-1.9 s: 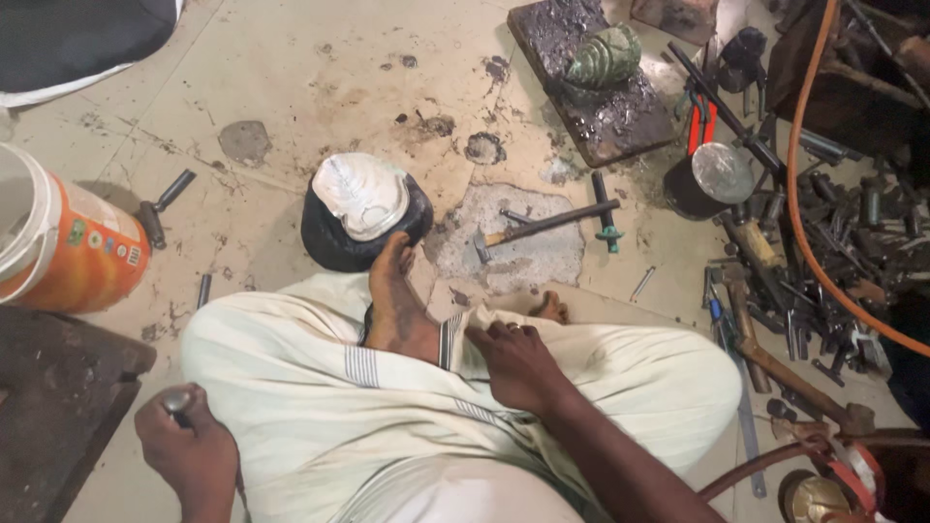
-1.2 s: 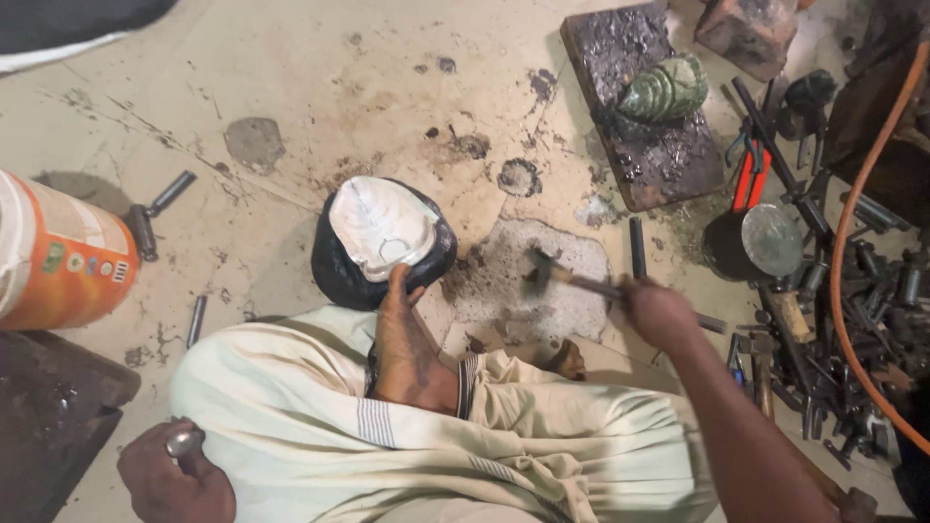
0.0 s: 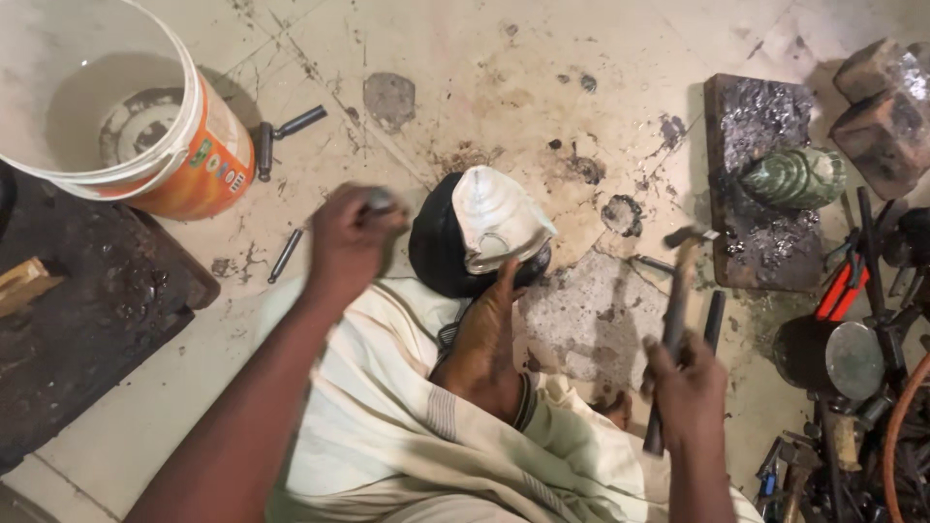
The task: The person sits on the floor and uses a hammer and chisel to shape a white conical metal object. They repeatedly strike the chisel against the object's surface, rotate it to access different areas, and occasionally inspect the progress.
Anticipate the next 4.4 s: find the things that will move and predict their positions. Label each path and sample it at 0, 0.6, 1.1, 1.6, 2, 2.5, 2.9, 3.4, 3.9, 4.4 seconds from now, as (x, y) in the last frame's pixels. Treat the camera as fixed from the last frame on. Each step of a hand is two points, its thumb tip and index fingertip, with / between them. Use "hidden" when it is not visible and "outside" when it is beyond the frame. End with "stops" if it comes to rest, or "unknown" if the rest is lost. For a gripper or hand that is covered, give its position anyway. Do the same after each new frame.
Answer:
wooden-handled hammer: (674, 320) (639, 291) (583, 246) (607, 200) (624, 196) (624, 217) (594, 242) (632, 204) (567, 237) (554, 255)
short steel chisel: (379, 205) (511, 202) (502, 203) (503, 204) (497, 204) (497, 211) (496, 214) (495, 211) (493, 219) (495, 223)
white conical metal piece: (497, 218) (516, 213) (511, 211) (514, 212) (512, 211) (515, 217) (514, 221) (513, 216) (511, 223) (513, 227)
left hand: (397, 213)/(392, 205) (508, 213)/(508, 198) (503, 212)/(494, 207) (504, 216)/(496, 198) (499, 216)/(489, 207) (499, 229)/(490, 209) (497, 231)/(487, 212) (494, 232)/(487, 216) (498, 237)/(492, 212) (500, 236)/(490, 221)
right hand: (648, 341)/(650, 345) (624, 341)/(636, 307) (596, 315)/(615, 271) (611, 288)/(626, 241) (602, 283)/(609, 247) (621, 296)/(635, 258) (595, 309)/(599, 267) (618, 300)/(632, 274) (595, 313)/(596, 296) (588, 317)/(592, 284)

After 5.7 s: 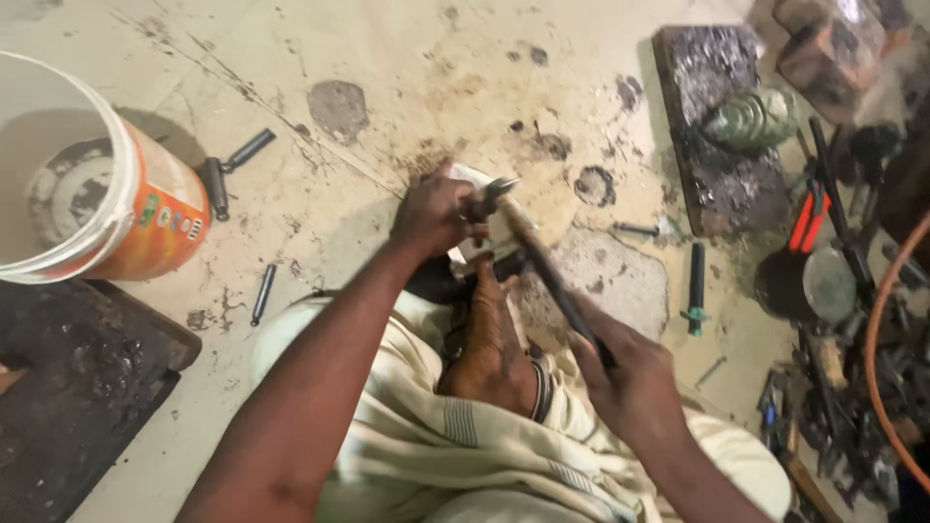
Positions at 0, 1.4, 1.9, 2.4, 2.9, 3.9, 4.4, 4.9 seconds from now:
wooden-handled hammer: (541, 264) (572, 232) (664, 239) (622, 235) (559, 254) (669, 201) (579, 242) (552, 257)
short steel chisel: (474, 214) (505, 208) (507, 206) (509, 207) (504, 207) (502, 188) (501, 203) (500, 206)
white conical metal piece: (487, 218) (504, 222) (504, 219) (505, 219) (499, 220) (504, 203) (503, 216) (500, 222)
left hand: (493, 229)/(477, 209) (503, 229)/(502, 208) (502, 230)/(503, 214) (502, 230)/(502, 208) (501, 223)/(503, 200) (500, 222)/(502, 206) (491, 213)/(495, 198) (490, 220)/(494, 197)
right hand: (575, 339)/(581, 290) (599, 308)/(609, 258) (619, 307)/(632, 250) (623, 315)/(636, 273) (598, 328)/(599, 285) (628, 302)/(649, 258) (605, 308)/(611, 273) (601, 310)/(603, 270)

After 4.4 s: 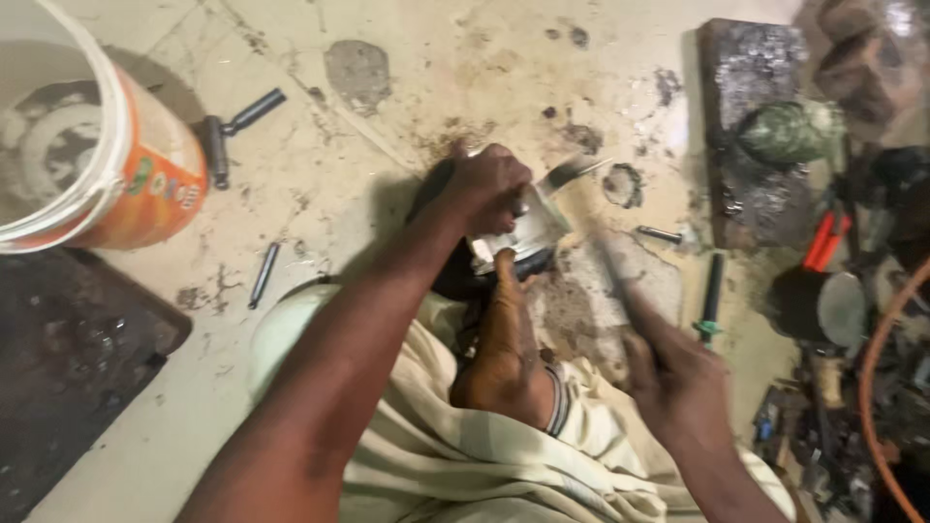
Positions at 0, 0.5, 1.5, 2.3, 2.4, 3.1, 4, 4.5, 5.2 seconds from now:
wooden-handled hammer: (607, 259) (576, 271) (624, 252) (676, 238) (596, 267) (644, 263) (616, 258) (579, 278) (635, 250)
left hand: (506, 212)/(513, 198) (502, 219)/(510, 195) (504, 224)/(511, 197) (508, 234)/(512, 211) (515, 232)/(518, 204) (511, 235)/(515, 212) (509, 228)/(513, 203) (505, 219)/(511, 199) (497, 225)/(509, 194)
right hand: (629, 333)/(638, 295) (624, 335)/(631, 291) (628, 333)/(645, 279) (648, 328)/(657, 285) (631, 338)/(633, 288) (652, 335)/(664, 299) (634, 338)/(641, 305) (617, 341)/(622, 299) (635, 330)/(650, 288)

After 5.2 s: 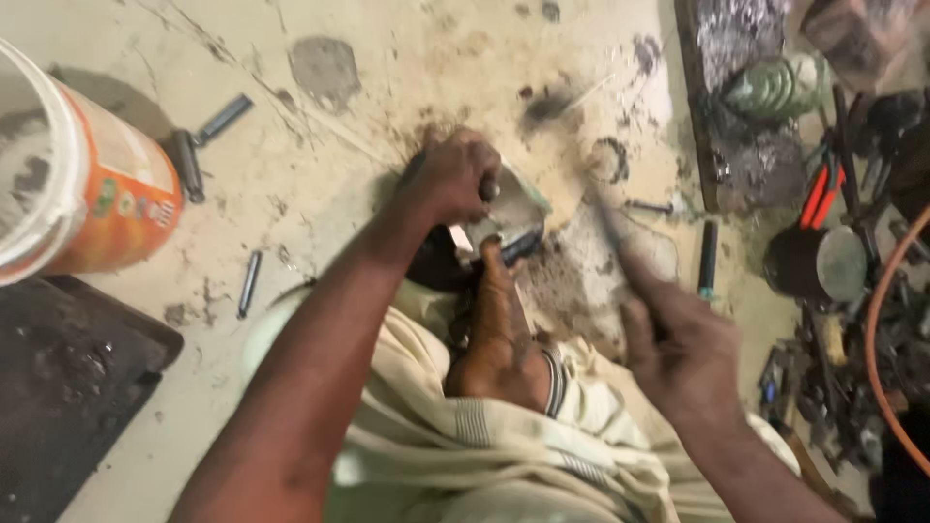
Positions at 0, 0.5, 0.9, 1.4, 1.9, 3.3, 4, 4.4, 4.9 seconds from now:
wooden-handled hammer: (610, 221) (555, 248) (586, 234) (574, 253) (643, 209) (569, 242) (618, 233) (709, 172) (589, 244)
left hand: (476, 210)/(484, 177) (474, 212)/(475, 182) (476, 214)/(475, 182) (478, 215)/(483, 183) (482, 201)/(487, 178) (494, 214)/(495, 185) (488, 212)/(491, 190) stops
right hand: (618, 302)/(629, 258) (604, 313)/(602, 265) (618, 313)/(622, 269) (609, 322)/(611, 273) (636, 306)/(648, 261) (631, 315)/(630, 280) (637, 304)/(645, 261) (657, 294)/(663, 265) (618, 313)/(619, 269)

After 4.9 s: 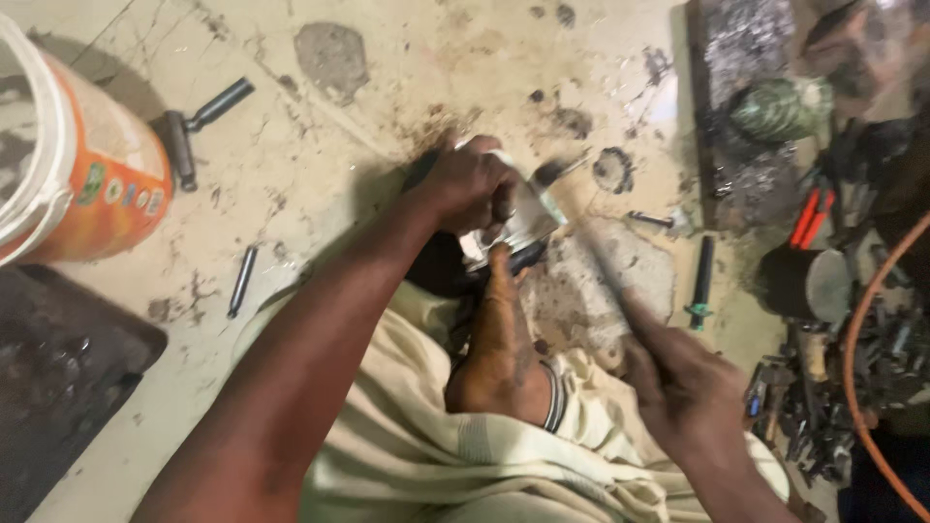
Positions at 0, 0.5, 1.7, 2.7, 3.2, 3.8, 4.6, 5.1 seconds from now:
wooden-handled hammer: (603, 264) (572, 282) (687, 262) (572, 273) (691, 215) (687, 215) (579, 266) (698, 234)
short steel chisel: (501, 208) (495, 208) (506, 204) (499, 202) (494, 188) (494, 192) (499, 197) (496, 199)
right hand: (628, 337)/(632, 293) (615, 357)/(618, 322) (666, 331)/(683, 315) (602, 356)/(604, 316) (660, 328)/(694, 290) (660, 326)/(685, 288) (606, 349)/(607, 301) (670, 336)/(702, 301)

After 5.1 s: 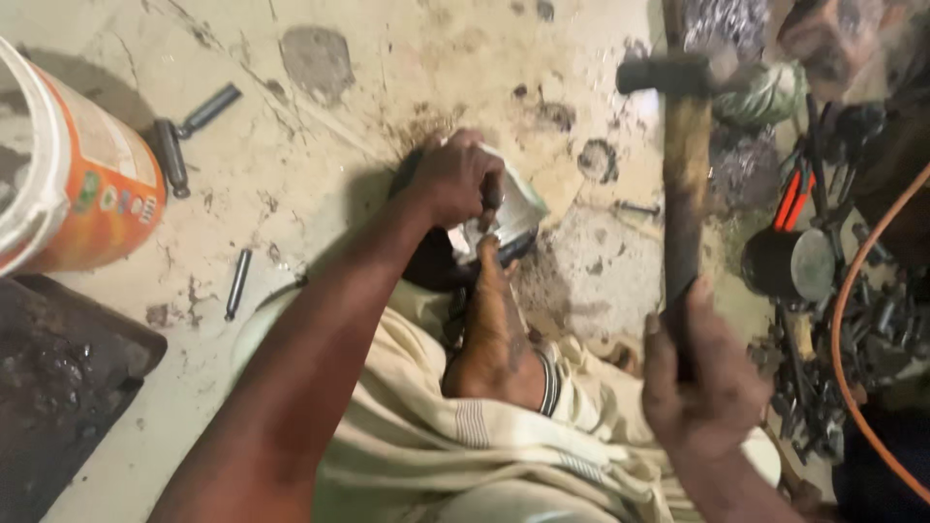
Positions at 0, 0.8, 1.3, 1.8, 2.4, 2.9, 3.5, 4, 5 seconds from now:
wooden-handled hammer: (683, 218) (699, 200) (570, 264) (620, 255) (640, 316) (611, 387) (632, 384) stops
short steel chisel: (491, 196) (483, 191) (477, 205) (478, 212) (476, 186) (528, 174) (516, 330) outside outside
white conical metal piece: (498, 205) (499, 202) (488, 210) (493, 216) (481, 216) (473, 215) (592, 332) outside outside
left hand: (483, 223)/(484, 201) (477, 223)/(492, 182) (472, 223)/(488, 190) (468, 221)/(486, 187) (482, 176)/(476, 148) (549, 189)/(504, 147) (580, 339)/(550, 269) outside outside/(550, 481)
right hand: (663, 319)/(692, 282) (646, 320)/(653, 289) (600, 337)/(599, 291) (631, 331)/(644, 285) (640, 403)/(659, 346) (623, 429)/(609, 397) (702, 432)/(688, 395) outside outside/(622, 462)

